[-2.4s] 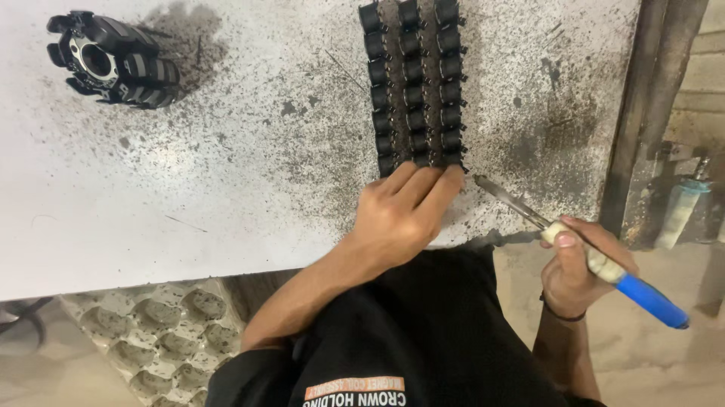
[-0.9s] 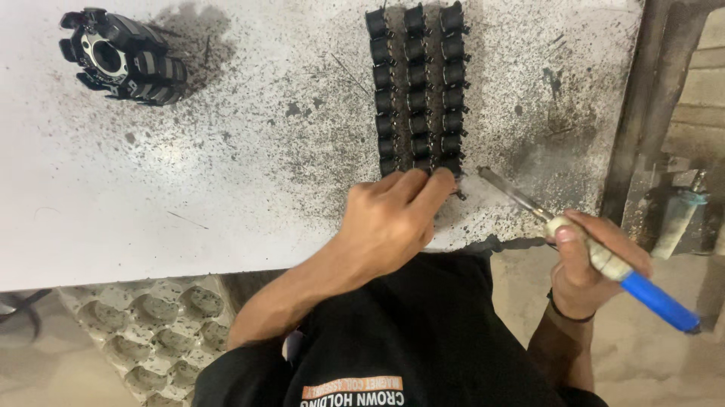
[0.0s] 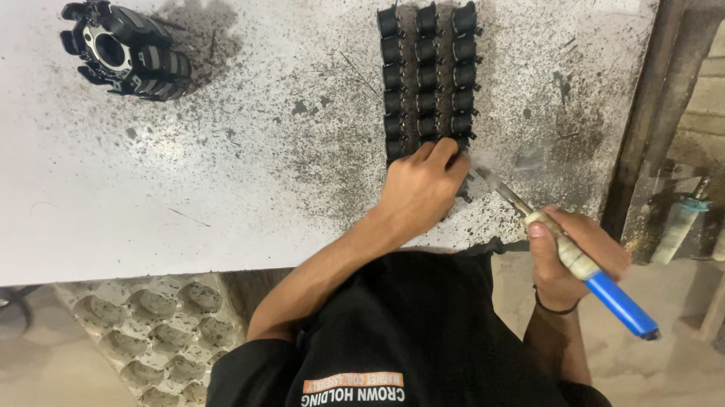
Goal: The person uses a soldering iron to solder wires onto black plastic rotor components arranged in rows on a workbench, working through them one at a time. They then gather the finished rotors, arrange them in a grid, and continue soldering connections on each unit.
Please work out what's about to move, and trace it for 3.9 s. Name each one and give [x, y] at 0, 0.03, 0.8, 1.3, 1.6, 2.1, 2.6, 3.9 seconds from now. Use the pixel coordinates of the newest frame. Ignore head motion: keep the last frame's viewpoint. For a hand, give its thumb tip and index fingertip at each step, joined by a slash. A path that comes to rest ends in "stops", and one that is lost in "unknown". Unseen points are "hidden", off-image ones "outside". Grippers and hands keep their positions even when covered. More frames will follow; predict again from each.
soldering iron with blue and cream handle: [563, 249] [562, 251] [584, 221] [557, 233] [589, 206] [576, 196] [585, 192] [583, 164]
thin solder wire: hidden hidden [467, 137] [468, 130] [468, 126] [469, 120] hidden hidden
left hand: [447, 179]/[461, 159] [448, 179]/[461, 160] [440, 150]/[457, 131] [451, 162]/[462, 143] [442, 133]/[458, 117] [446, 132]/[456, 122] [447, 114]/[472, 105] [440, 58]/[463, 49]
right hand: [535, 220]/[551, 213] [534, 222]/[550, 214] [570, 202]/[570, 194] [530, 204]/[548, 196] [574, 188]/[575, 180] [559, 176]/[566, 165] [560, 170]/[569, 159] [566, 143]/[572, 133]

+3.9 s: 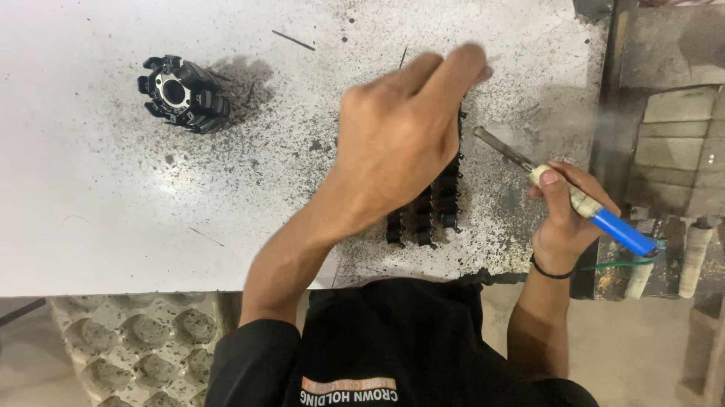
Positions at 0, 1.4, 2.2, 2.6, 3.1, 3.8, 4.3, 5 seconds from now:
soldering iron with blue and cream handle: [568, 191] [574, 164] [566, 146] [576, 146] [545, 140] [535, 137] [530, 137] [537, 167]
thin solder wire: hidden outside hidden hidden [435, 86] hidden hidden [432, 110]
left hand: [438, 93]/[456, 85] [457, 62]/[488, 36] [453, 104]/[461, 96] [434, 75]/[439, 68] [411, 98]/[423, 86] [415, 102]/[422, 95] [423, 108]/[435, 82] [413, 124]/[423, 109]
right hand: [551, 172]/[555, 164] [558, 148]/[557, 141] [541, 127]/[548, 116] [553, 124]/[560, 113] [523, 121]/[526, 111] [505, 117]/[514, 107] [500, 118]/[509, 107] [517, 150]/[523, 137]

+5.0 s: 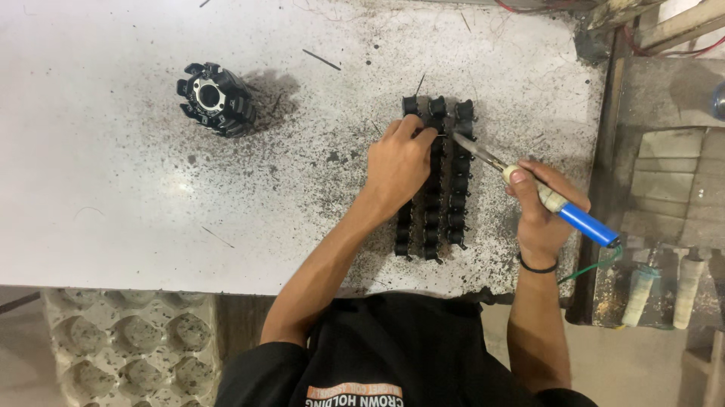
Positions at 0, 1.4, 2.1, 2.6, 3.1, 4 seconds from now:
soldering iron with blue and cream handle: [538, 190] [538, 213] [551, 217] [534, 232] [542, 236] [530, 255]
thin solder wire: [442, 135] hidden hidden [442, 174] hidden hidden
left hand: [423, 146]/[433, 133] [424, 165]/[434, 153] [419, 158]/[422, 146] [425, 181]/[434, 170] [432, 171]/[433, 159] [436, 203]/[443, 189]
right hand: [519, 173]/[525, 162] [519, 194]/[524, 183] [532, 198]/[537, 187] [512, 214]/[518, 204] [516, 212]/[525, 202] [506, 233]/[518, 226]

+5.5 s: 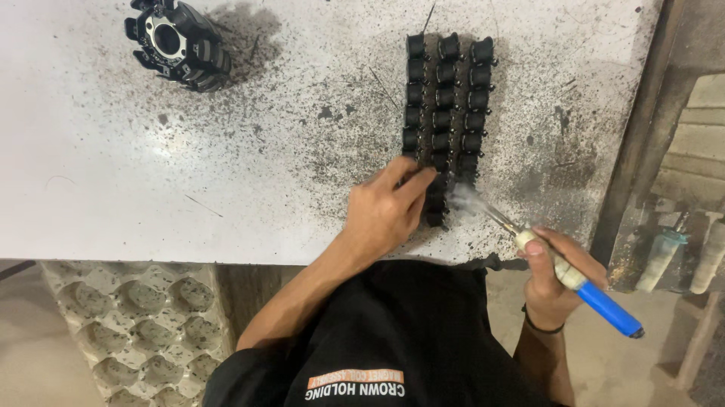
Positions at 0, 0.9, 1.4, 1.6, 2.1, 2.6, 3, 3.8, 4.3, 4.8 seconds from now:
soldering iron with blue and cream handle: [553, 263] [540, 273] [550, 278] [541, 293] [530, 294] [549, 303] [535, 314] [543, 308] [497, 312] [493, 314]
thin solder wire: hidden hidden hidden [439, 210] [440, 216] [441, 222] [441, 227] [405, 216] [408, 228] [410, 221]
left hand: [420, 189]/[428, 172] [434, 209]/[445, 191] [419, 208]/[427, 192] [426, 223]/[434, 206] [434, 224]/[445, 206] [418, 237]/[431, 218] [427, 241]/[436, 229] [387, 227]/[394, 215] [393, 237]/[400, 226] [399, 238]/[402, 225]
right hand: [533, 240]/[538, 229] [512, 246]/[526, 236] [533, 258]/[535, 248] [522, 273]/[530, 261] [502, 269]/[516, 256] [532, 282]/[535, 272] [514, 294]/[525, 280] [529, 297]/[541, 286] [477, 293]/[488, 280] [473, 293]/[485, 281]

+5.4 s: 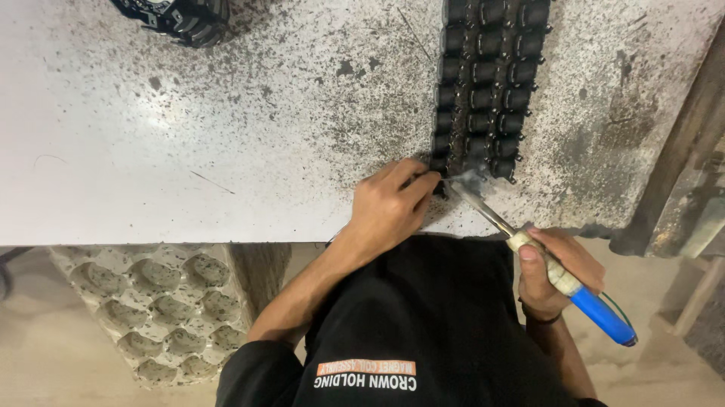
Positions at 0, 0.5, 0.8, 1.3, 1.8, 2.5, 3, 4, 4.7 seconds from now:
soldering iron with blue and cream handle: [546, 263] [554, 272] [558, 249] [543, 250] [571, 230] [560, 220] [547, 224] [552, 200] [584, 175]
thin solder wire: [445, 180] hidden hidden hidden [433, 159] [454, 133] hidden hidden hidden
left hand: [427, 191]/[435, 177] [427, 195]/[436, 176] [416, 167]/[437, 142] [434, 177]/[445, 157] [400, 160]/[415, 143] [437, 144]/[442, 132] [442, 148]/[450, 129] [439, 130]/[451, 109] [427, 74]/[455, 49]
right hand: [526, 244]/[536, 233] [531, 246]/[541, 230] [541, 230]/[548, 217] [514, 225]/[530, 212] [556, 213]/[567, 199] [542, 199]/[549, 187] [520, 201]/[539, 189] [524, 175]/[544, 162] [569, 157]/[572, 143]

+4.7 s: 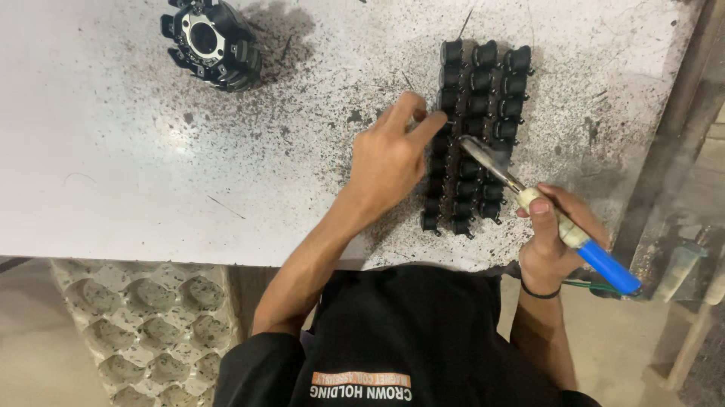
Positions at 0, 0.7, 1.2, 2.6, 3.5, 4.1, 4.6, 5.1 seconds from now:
soldering iron with blue and cream handle: [555, 219] [529, 217] [559, 196] [568, 167] [564, 162] [559, 156] [574, 142] [566, 136]
thin solder wire: hidden hidden [459, 88] [455, 84] [460, 91] [459, 70] [459, 49] [464, 67]
left hand: [420, 127]/[444, 108] [435, 149]/[449, 131] [426, 98]/[452, 82] [432, 93]/[446, 80] [435, 101]/[445, 90] [444, 91]/[449, 86] [429, 64]/[453, 40] [438, 74]/[449, 67]
right hand: [542, 203]/[545, 192] [503, 196]/[523, 185] [547, 176]/[551, 163] [547, 146]/[559, 134] [535, 140]/[546, 133] [528, 137]/[546, 128] [550, 121]/[564, 109] [539, 114]/[554, 102]

